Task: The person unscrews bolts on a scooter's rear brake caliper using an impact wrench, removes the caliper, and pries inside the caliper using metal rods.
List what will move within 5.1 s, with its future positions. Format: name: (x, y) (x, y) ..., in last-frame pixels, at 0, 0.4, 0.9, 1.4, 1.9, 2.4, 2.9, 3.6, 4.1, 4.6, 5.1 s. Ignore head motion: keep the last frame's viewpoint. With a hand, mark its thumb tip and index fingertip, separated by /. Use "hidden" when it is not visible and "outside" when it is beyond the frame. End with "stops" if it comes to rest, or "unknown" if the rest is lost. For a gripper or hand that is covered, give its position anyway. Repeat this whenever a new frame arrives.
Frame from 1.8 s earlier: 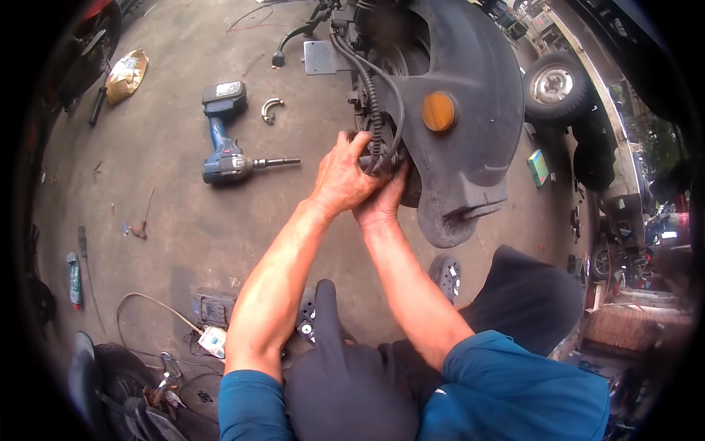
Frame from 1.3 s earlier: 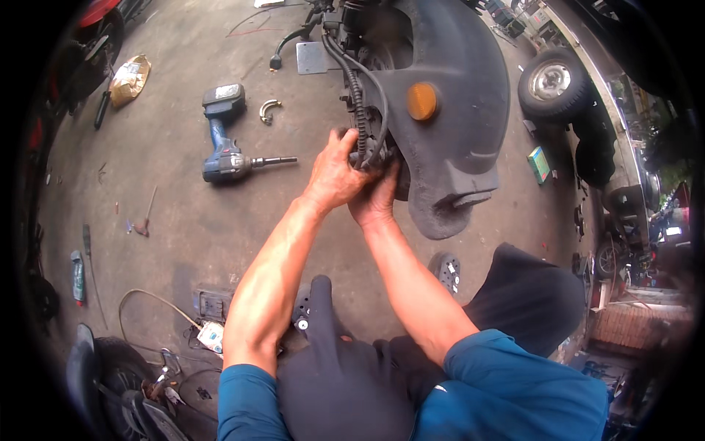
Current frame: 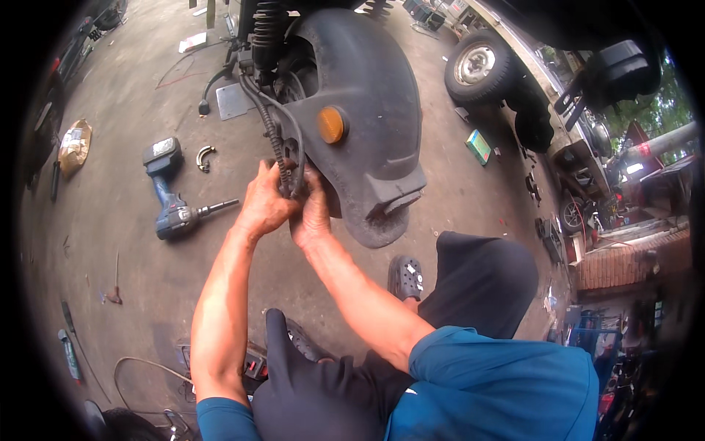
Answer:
grey metal brake caliper: (293, 190) (293, 194) (307, 188) (304, 184) (306, 188) (307, 188) (306, 188) (307, 178) (314, 188) (304, 192) (310, 186)
left hand: (302, 191)/(291, 164) (300, 199)/(288, 172) (306, 199)/(290, 167) (305, 195)/(294, 164) (310, 200)/(293, 165) (312, 198)/(291, 164) (310, 199)/(293, 167) (303, 197)/(293, 163) (312, 200)/(293, 163) (303, 201)/(288, 164) (306, 204)/(291, 168)
right hand: (310, 166)/(296, 160) (319, 179)/(294, 168) (330, 168)/(299, 159) (325, 166)/(298, 155) (330, 173)/(301, 162) (330, 177)/(301, 164) (331, 175)/(299, 166) (329, 174)/(299, 165) (332, 179)/(301, 169) (328, 180)/(295, 170) (333, 176)/(305, 168)

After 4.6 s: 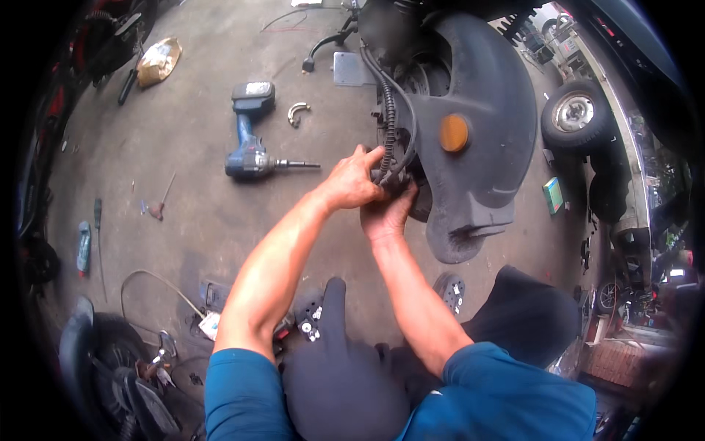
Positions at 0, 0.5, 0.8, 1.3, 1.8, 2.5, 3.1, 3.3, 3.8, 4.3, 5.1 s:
grey metal brake caliper: (394, 180) (400, 172) (403, 171) (413, 170) (408, 173) (406, 153) (330, 221) (318, 214) (319, 188) (284, 182) (280, 161)
left hand: (392, 189)/(388, 147) (395, 193)/(391, 153) (397, 182)/(390, 142) (409, 173)/(387, 148) (410, 163)/(390, 138) (410, 158)/(398, 138) (332, 210)/(340, 193) (318, 203)/(326, 188) (273, 166)/(308, 158) (268, 193)/(276, 171) (259, 166)/(303, 161)
right hand: (421, 177)/(392, 155) (429, 176)/(402, 157) (423, 166)/(403, 148) (426, 172)/(401, 154) (423, 167)/(403, 148) (429, 165)/(411, 147) (379, 216)/(341, 204) (363, 198)/(327, 198) (363, 160)/(336, 160) (332, 165)/(314, 164) (289, 131)/(285, 138)

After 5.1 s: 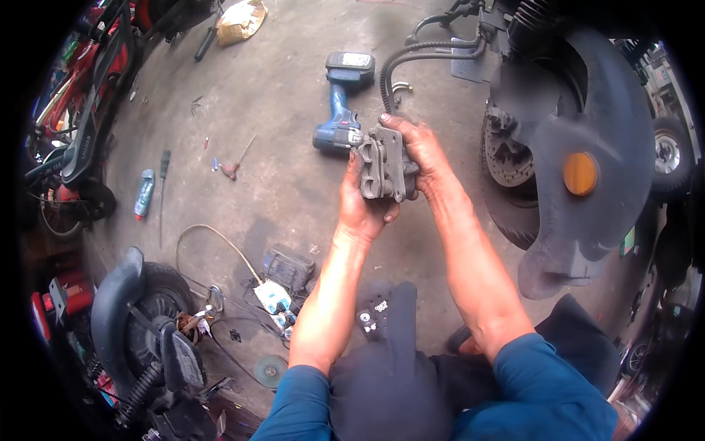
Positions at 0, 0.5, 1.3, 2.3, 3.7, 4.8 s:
grey metal brake caliper: (384, 164) (387, 167) (401, 189) (391, 205) stops
left hand: (349, 151)/(396, 151) (378, 180)/(372, 162) (372, 217)/(367, 211) (404, 338)/(408, 310) outside/(581, 439) outside
right hand: (386, 118)/(380, 122) (394, 118)/(389, 120) (421, 134)/(412, 163) (420, 262)/(427, 261) (348, 369)/(346, 363) outside

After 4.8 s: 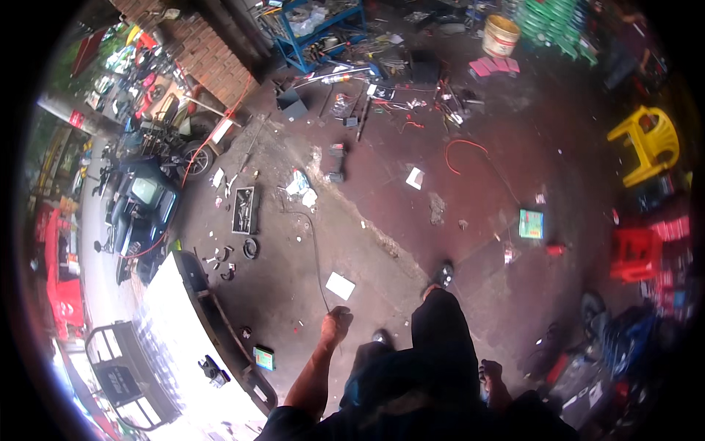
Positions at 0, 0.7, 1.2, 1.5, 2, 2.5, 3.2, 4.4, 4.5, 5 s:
long metal pry bar: (326, 103) (326, 103) (326, 103) (326, 103) (336, 98) (342, 147) (370, 345) (466, 438) outside outside
left hand: (350, 313)/(348, 309) (349, 325)/(349, 324) (300, 194)/(301, 198) (346, 173)/(345, 175) (366, 164)/(366, 167) (345, 144)/(347, 150) (368, 316)/(374, 310) (468, 421)/(472, 418) (463, 427)/(467, 424) (425, 438)/(426, 437)
right hand: (480, 360)/(483, 364) (430, 175)/(433, 173) (364, 133)/(369, 133) (343, 127)/(345, 125) (335, 112)/(338, 110) (329, 92)/(328, 93) (309, 278)/(308, 281) (404, 437)/(399, 432) (407, 436)/(399, 430) (395, 434)/(381, 425)

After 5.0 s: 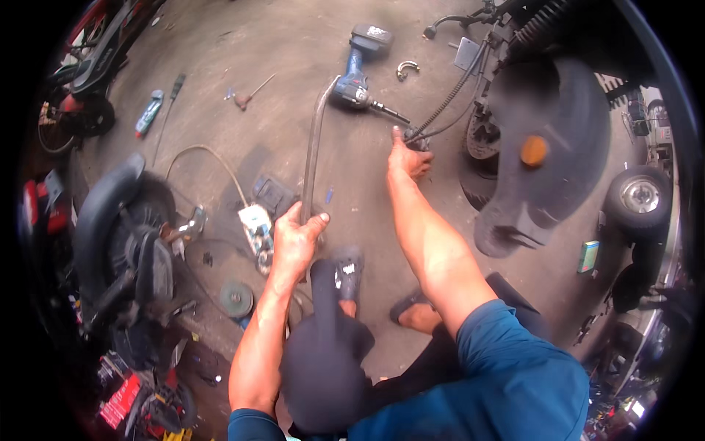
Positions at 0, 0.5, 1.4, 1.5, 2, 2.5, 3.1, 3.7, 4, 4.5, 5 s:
grey metal brake caliper: (418, 146) (409, 178) (403, 184) (407, 185) (383, 158) (374, 141) (375, 135) (360, 107) (364, 112) (369, 120) (379, 125)
long metal pry bar: (312, 165) (343, 158) (364, 148) (369, 149) (360, 140) (353, 139) (358, 141) (289, 164) (295, 144) (258, 145) (212, 149)
left hand: (328, 213)/(325, 207) (348, 204)/(346, 197) (369, 170)/(370, 173) (372, 172)/(372, 177) (362, 171)/(362, 159) (336, 132)/(364, 141) (339, 132)/(363, 147) (288, 191)/(298, 193) (297, 187)/(309, 195) (309, 178)/(312, 189) (239, 168)/(265, 177)
right hand: (399, 132)/(437, 157) (432, 182)/(417, 162) (447, 177)/(404, 158) (447, 173)/(406, 153) (429, 126)/(413, 124) (407, 131)/(397, 116) (392, 93)/(352, 97) (400, 74)/(361, 79) (405, 81)/(366, 84) (415, 95)/(381, 92) (421, 100)/(397, 104)

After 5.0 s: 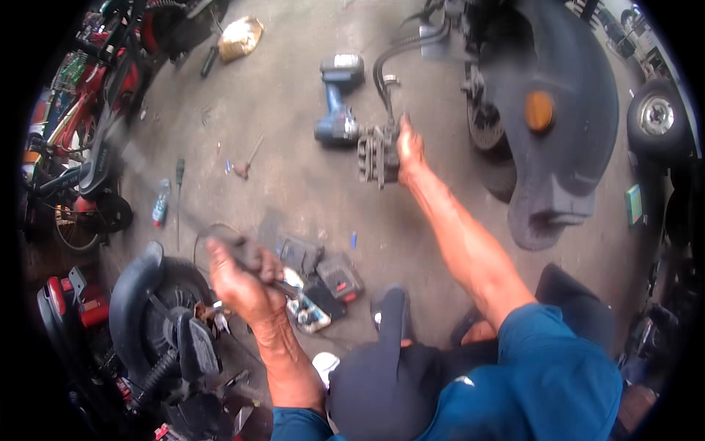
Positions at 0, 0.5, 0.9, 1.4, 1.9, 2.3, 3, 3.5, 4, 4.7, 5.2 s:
grey metal brake caliper: (379, 155) (374, 156) (377, 157) (401, 160) (388, 161) (396, 168) (402, 166) (404, 159) (401, 173) stops
long metal pry bar: (198, 226) (302, 219) (373, 215) (297, 229) (315, 229) (297, 222) (363, 248) (368, 249) (394, 238) stops
left hand: (245, 237)/(273, 240) (331, 246)/(343, 262) (346, 242)/(355, 264) (299, 242)/(315, 258) (338, 247)/(349, 262) (307, 248)/(325, 264) (375, 262)/(375, 266) (386, 270)/(383, 270) (388, 167)/(375, 153) (418, 191)/(393, 154) (419, 194)/(393, 157)
right hand: (411, 115)/(390, 129) (404, 119)/(381, 136) (405, 121)/(388, 136) (421, 123)/(394, 134) (412, 123)/(384, 134) (414, 124)/(397, 141) (417, 123)/(406, 137) (416, 114)/(405, 135) (412, 125)/(397, 147) (416, 137)/(408, 149) (416, 139)/(404, 149)

